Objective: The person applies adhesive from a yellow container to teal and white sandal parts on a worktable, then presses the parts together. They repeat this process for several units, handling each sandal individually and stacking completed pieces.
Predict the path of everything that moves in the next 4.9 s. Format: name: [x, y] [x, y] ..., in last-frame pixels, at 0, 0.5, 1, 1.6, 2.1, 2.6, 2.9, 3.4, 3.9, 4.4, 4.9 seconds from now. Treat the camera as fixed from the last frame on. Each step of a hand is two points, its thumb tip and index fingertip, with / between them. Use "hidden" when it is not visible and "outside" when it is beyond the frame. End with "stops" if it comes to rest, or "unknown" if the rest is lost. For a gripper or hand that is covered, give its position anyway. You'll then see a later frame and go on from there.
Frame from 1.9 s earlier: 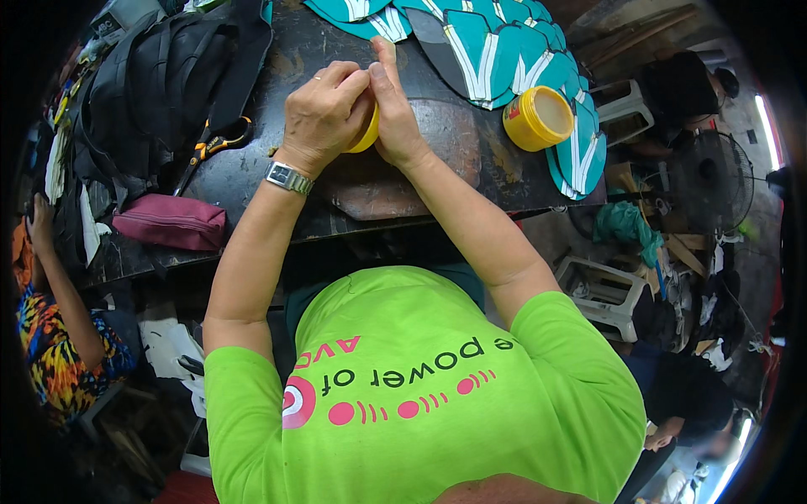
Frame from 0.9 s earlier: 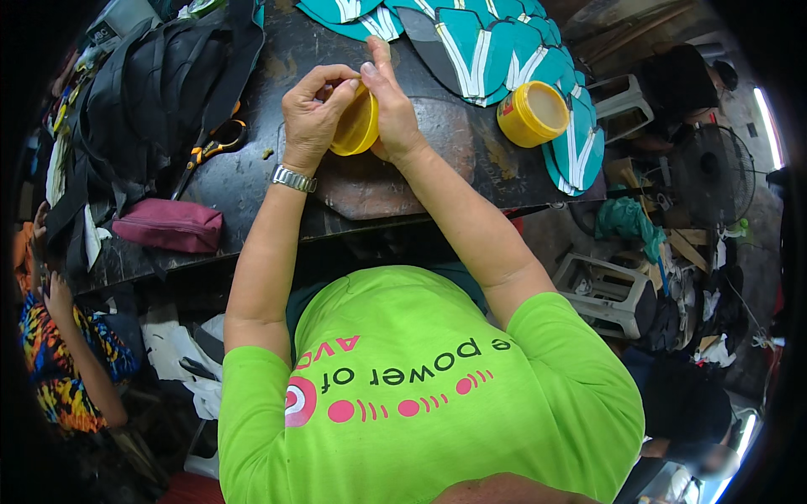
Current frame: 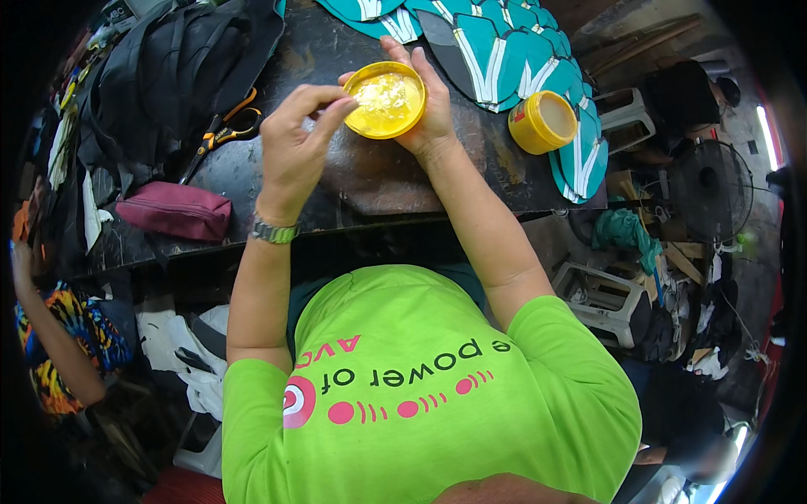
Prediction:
yellow plastic lid: [383, 100] [375, 112] [393, 96] [444, 179] [432, 185] [461, 182] [502, 170] [464, 177] [453, 178] [567, 100] [540, 108]
left hand: [347, 100]/[346, 96] [389, 94]/[388, 87] [319, 154]/[318, 159] [284, 150]/[284, 136] [419, 217]/[421, 203] [402, 216]/[401, 208] [399, 233]/[399, 226] [449, 214]/[450, 201] [446, 210]/[443, 201] [402, 253]/[406, 245] [380, 242]/[379, 239]
right hand: [421, 49]/[385, 38] [397, 60]/[377, 39] [438, 51]/[404, 23] [485, 124]/[439, 94] [454, 171]/[473, 106] [516, 159]/[506, 106] [566, 146]/[539, 102] [494, 159]/[500, 99] [486, 163]/[508, 102] [555, 91]/[579, 58] [509, 101]/[531, 61]

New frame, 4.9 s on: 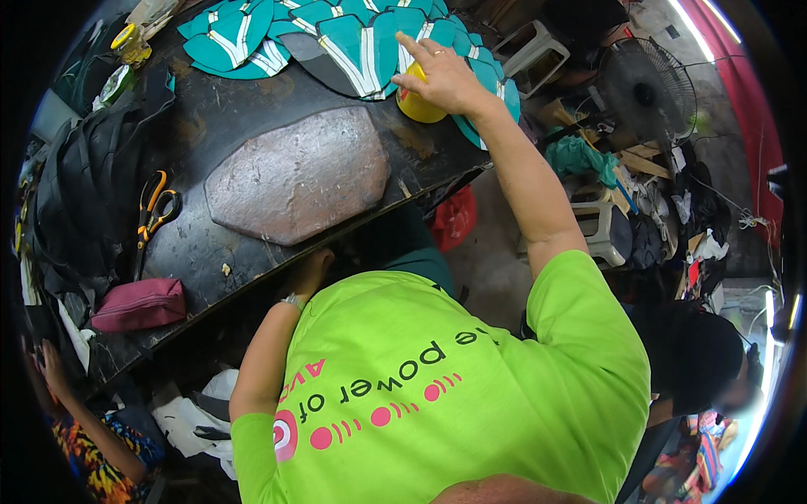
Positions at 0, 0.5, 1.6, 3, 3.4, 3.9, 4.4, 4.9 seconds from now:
left hand: [333, 261]/[332, 259] [332, 254]/[332, 248] [380, 184]/[381, 157] [439, 115]/[408, 62] [441, 116]/[415, 62] stops
right hand: [393, 83]/[402, 36] [468, 31]/[457, 16] [432, 90]/[439, 78] [410, 80]/[442, 24] [423, 73]/[450, 29] [434, 104]/[438, 72] [428, 66]/[431, 62] [453, 67]/[436, 62]

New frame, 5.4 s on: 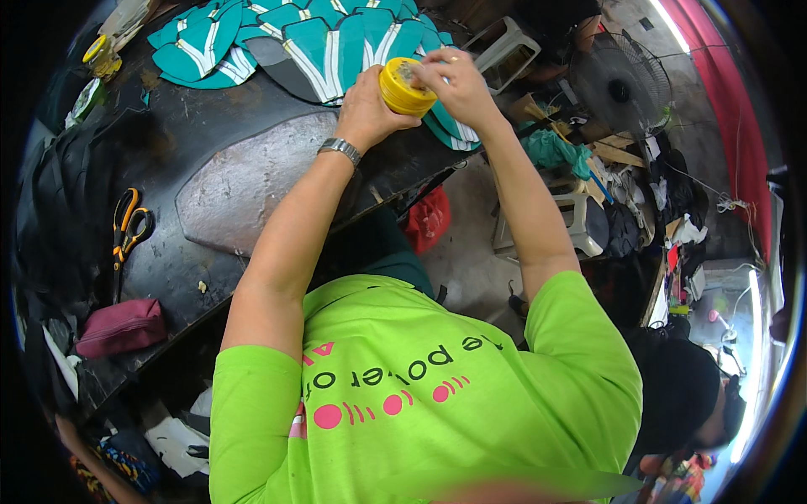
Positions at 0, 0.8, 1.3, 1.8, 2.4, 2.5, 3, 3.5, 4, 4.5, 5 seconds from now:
left hand: [416, 121]/[385, 70] [415, 117]/[383, 68] [414, 120]/[384, 70] [405, 112]/[379, 69] [233, 122]/[241, 80] [182, 139]/[208, 95] [193, 195]/[196, 184] [160, 237]/[174, 239] [151, 174]/[154, 166] [209, 189]/[204, 170] [181, 193]/[156, 154]
right hand: [415, 74]/[416, 77] [403, 100]/[437, 80] [417, 61]/[407, 60] [489, 81]/[435, 68] [265, 99]/[235, 69] [225, 166]/[200, 112] [179, 188]/[156, 174] [184, 259]/[171, 186] [215, 193]/[213, 142] [231, 164]/[232, 121] [201, 259]/[185, 171]

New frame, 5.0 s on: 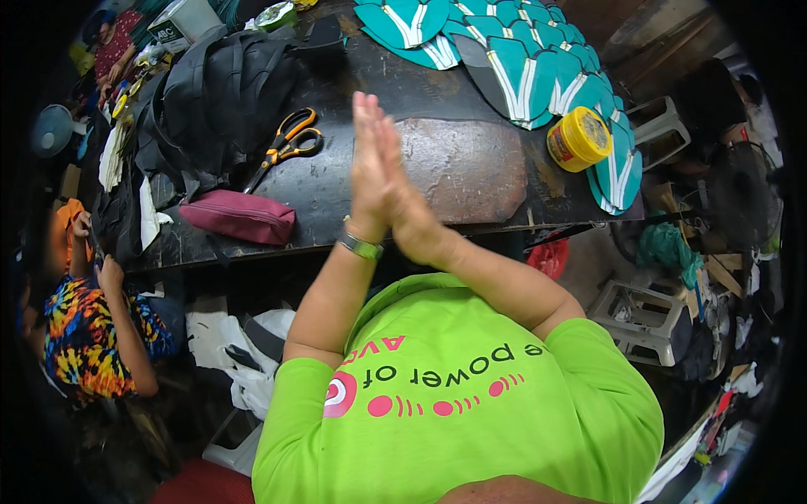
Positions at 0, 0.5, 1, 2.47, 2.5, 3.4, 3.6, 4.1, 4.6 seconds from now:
left hand: [380, 134]/[361, 91] [363, 147]/[378, 125] [406, 190]/[422, 174] [153, 101]/[142, 104] [154, 108]/[142, 113] [331, 141]/[334, 111] [426, 162]/[422, 123] [398, 165]/[421, 170] [378, 196]/[383, 189]
right hand: [380, 195]/[390, 118] [345, 231]/[373, 134] [413, 197]/[422, 134] [419, 170]/[432, 114] [419, 170]/[432, 114] [453, 140]/[460, 93] [432, 182]/[434, 110] [419, 213]/[421, 137] [409, 200]/[410, 146]

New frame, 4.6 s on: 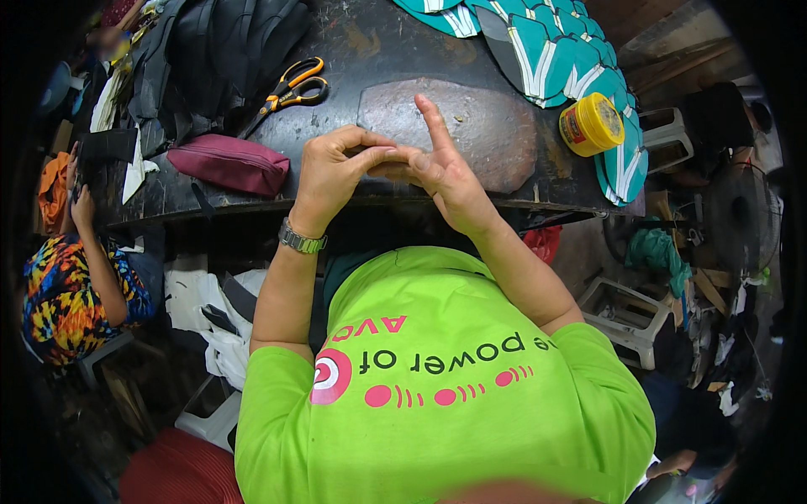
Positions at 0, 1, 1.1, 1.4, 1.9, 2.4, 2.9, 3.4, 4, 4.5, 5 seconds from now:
bundle of white and black fabric pieces: [227, 325] [227, 325] [227, 325] [239, 340] [201, 241] [468, 17] [439, 12] [462, 49] [475, 46] [447, 32] [436, 57]
orange and black scissors: [280, 98] [280, 98] [280, 98] [280, 98] [280, 98] [280, 98] [280, 98] [280, 98] [318, 93] stops
left hand: [382, 150]/[387, 144] [253, 333]/[192, 316] [269, 339]/[215, 323] [250, 347]/[240, 342] [204, 316]/[203, 296] [464, 83]/[462, 40] [432, 135]/[433, 95] [302, 101]/[293, 71] [334, 97]/[333, 70] [418, 53]/[414, 46] [488, 180]/[498, 164]
right hand: [417, 153]/[421, 102] [363, 178]/[380, 96] [360, 180]/[375, 100] [357, 186]/[366, 105] [287, 321]/[251, 153] [515, 10]/outside [438, 62]/[448, 26] [563, 37]/[592, 36] [615, 18]/[631, 36] [461, 40]/outside [566, 13]/outside

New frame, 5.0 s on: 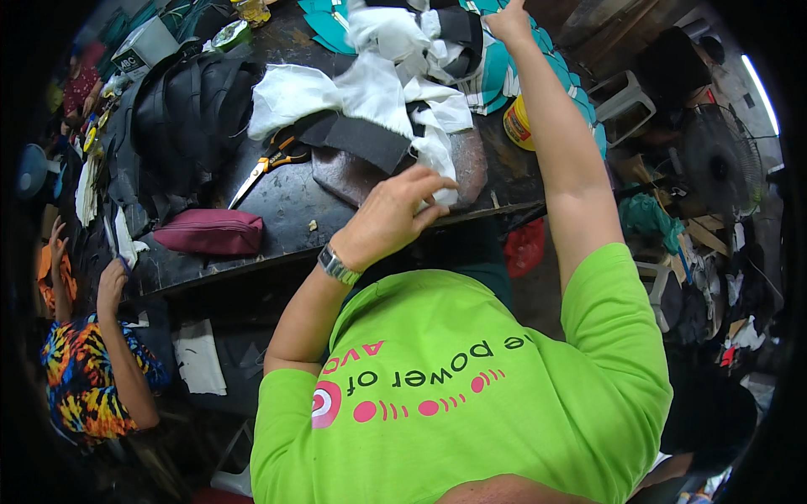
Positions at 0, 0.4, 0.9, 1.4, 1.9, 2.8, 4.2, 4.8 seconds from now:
bundle of white and black fabric pieces: [378, 91] [375, 92] [393, 76] [403, 91] stops
maroon zip pouch: [211, 232] [211, 232] [211, 232] [214, 234] [282, 215] [626, 145] [539, 153] [539, 153]
left hand: [441, 201]/[447, 184] [325, 166]/[323, 152] [289, 173]/[273, 147] [200, 249]/[197, 208] [245, 233]/[239, 222] [356, 221]/[361, 209] [280, 303]/[281, 293] [260, 249]/[239, 232]
right hand: [489, 13]/outside [392, 196]/[380, 137] [440, 133]/[442, 97] [369, 227]/[346, 205] [380, 227]/[368, 138] [644, 182]/[679, 164] [300, 263]/[274, 216] [278, 233]/[255, 207]

